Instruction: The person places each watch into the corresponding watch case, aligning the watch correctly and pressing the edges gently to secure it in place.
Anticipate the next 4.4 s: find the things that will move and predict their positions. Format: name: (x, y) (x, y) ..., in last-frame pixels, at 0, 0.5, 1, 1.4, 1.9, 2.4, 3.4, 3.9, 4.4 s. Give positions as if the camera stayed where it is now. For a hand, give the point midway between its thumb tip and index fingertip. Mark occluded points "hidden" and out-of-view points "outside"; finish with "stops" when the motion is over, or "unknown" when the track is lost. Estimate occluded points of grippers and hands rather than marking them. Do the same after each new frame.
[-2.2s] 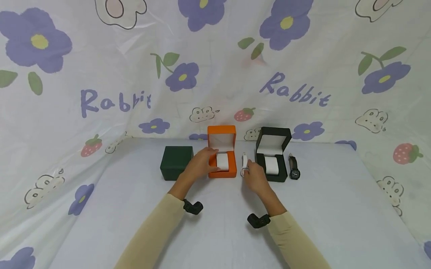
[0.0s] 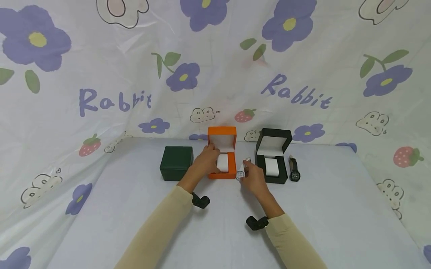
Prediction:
white wristwatch: (240, 174) (240, 173) (241, 170) (242, 165) (245, 160) (247, 158) (241, 158) (238, 159) (237, 158)
white watch cushion: (222, 162) (223, 162) (222, 161) (222, 160) (222, 159) (223, 157) (230, 166) stops
right hand: (244, 167) (243, 165) (246, 161) (248, 157) (250, 152) (252, 150) (248, 149) (244, 154) (242, 158)

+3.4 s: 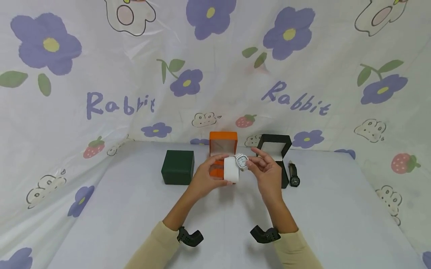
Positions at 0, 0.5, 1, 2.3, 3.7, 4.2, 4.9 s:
right hand: (249, 153) (244, 157) (243, 161) (241, 162) (236, 166) stops

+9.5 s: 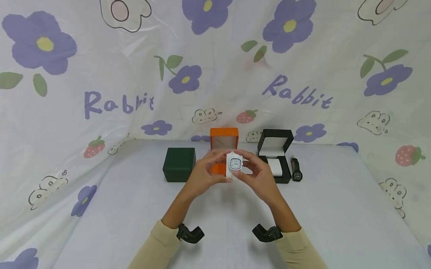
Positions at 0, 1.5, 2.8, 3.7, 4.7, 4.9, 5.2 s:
white wristwatch: (235, 164) (233, 161) (228, 152) (225, 157) stops
white watch cushion: (233, 166) (231, 164) (228, 157) (225, 161) stops
left hand: (233, 162) (231, 161) (228, 154) (226, 159) stops

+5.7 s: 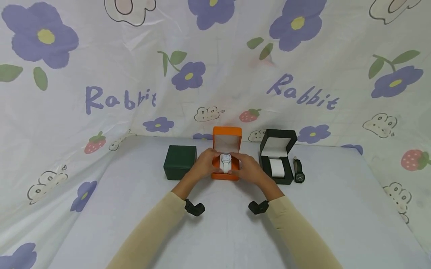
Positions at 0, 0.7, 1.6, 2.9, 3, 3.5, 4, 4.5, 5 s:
right hand: (231, 159) (242, 127) (231, 135) (230, 141) (230, 142) (230, 144) (230, 147) (230, 149) (229, 151)

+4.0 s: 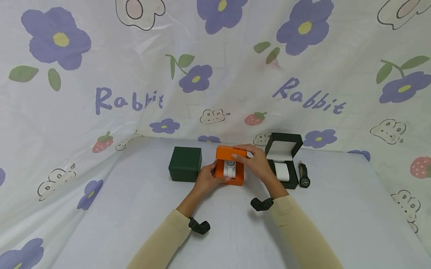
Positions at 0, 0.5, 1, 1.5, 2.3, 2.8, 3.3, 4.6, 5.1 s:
left hand: (227, 165) (228, 165) (228, 166) (229, 166) (227, 165) (228, 166) (227, 165) (250, 156) (264, 159)
right hand: (235, 150) (234, 151) (234, 153) (234, 156) (234, 164) (234, 165) (234, 166) (266, 157) (285, 159)

